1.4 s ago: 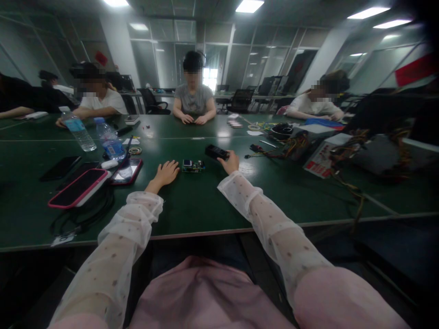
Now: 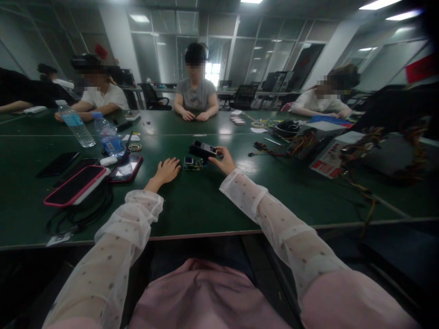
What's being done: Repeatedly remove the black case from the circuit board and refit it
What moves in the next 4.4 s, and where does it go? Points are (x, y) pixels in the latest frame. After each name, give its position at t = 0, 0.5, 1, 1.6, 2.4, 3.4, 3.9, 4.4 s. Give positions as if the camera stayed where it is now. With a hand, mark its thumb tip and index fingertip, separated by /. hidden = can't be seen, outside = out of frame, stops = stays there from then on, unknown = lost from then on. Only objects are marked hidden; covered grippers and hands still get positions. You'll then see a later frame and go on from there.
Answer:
black plastic case: (205, 151) (198, 157) (197, 160) (198, 164) stops
right hand: (209, 159)/(215, 149) (204, 165)/(208, 153) (204, 167)/(206, 156) stops

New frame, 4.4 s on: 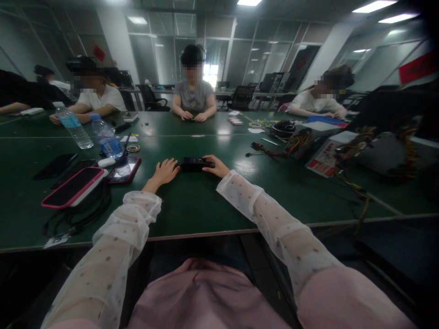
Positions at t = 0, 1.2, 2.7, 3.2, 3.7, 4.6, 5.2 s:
black plastic case: (195, 164) (196, 164) (215, 147) (223, 153) (223, 152) (211, 148) (200, 156)
right hand: (203, 170)/(203, 159) (203, 170)/(204, 159) (216, 152)/(223, 146) (224, 158)/(232, 152) (223, 158)/(235, 151) (213, 154)/(220, 147) (206, 162)/(209, 152)

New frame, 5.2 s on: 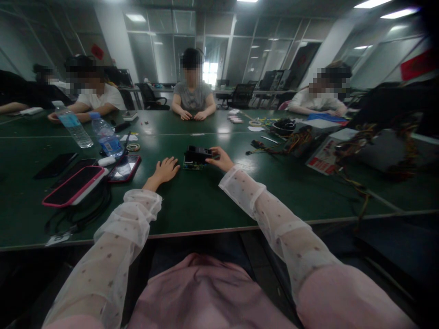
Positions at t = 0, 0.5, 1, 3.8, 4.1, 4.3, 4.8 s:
black plastic case: (200, 154) (198, 161) stops
right hand: (206, 161)/(209, 150) (205, 168)/(206, 156) (204, 168)/(204, 158) unknown

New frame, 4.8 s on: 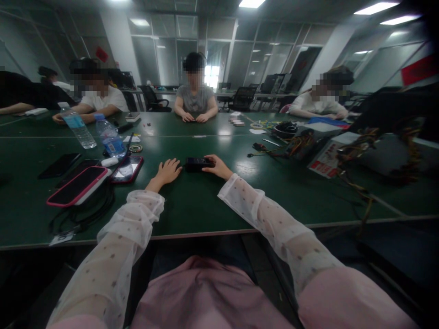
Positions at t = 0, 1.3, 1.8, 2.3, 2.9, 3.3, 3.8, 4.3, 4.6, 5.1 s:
black plastic case: (199, 164) (205, 154) (222, 152) (221, 154) (208, 153) (201, 159) (200, 165) stops
right hand: (203, 170)/(205, 158) (208, 160)/(212, 151) (221, 157)/(229, 150) (219, 160)/(228, 152) (211, 160)/(214, 149) (206, 166)/(207, 154) (204, 172)/(204, 159) stops

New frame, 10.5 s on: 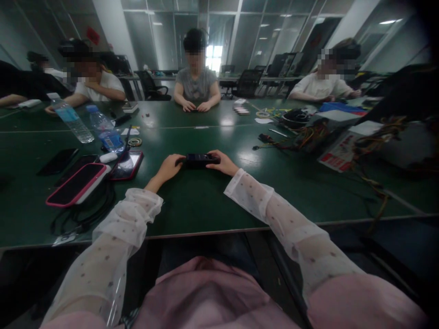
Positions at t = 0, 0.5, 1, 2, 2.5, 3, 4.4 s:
black plastic case: (200, 161) (214, 144) (226, 148) (214, 149) (207, 150) (200, 161) (200, 163)
right hand: (207, 167)/(208, 154) (217, 151)/(222, 144) (226, 153)/(235, 146) unknown

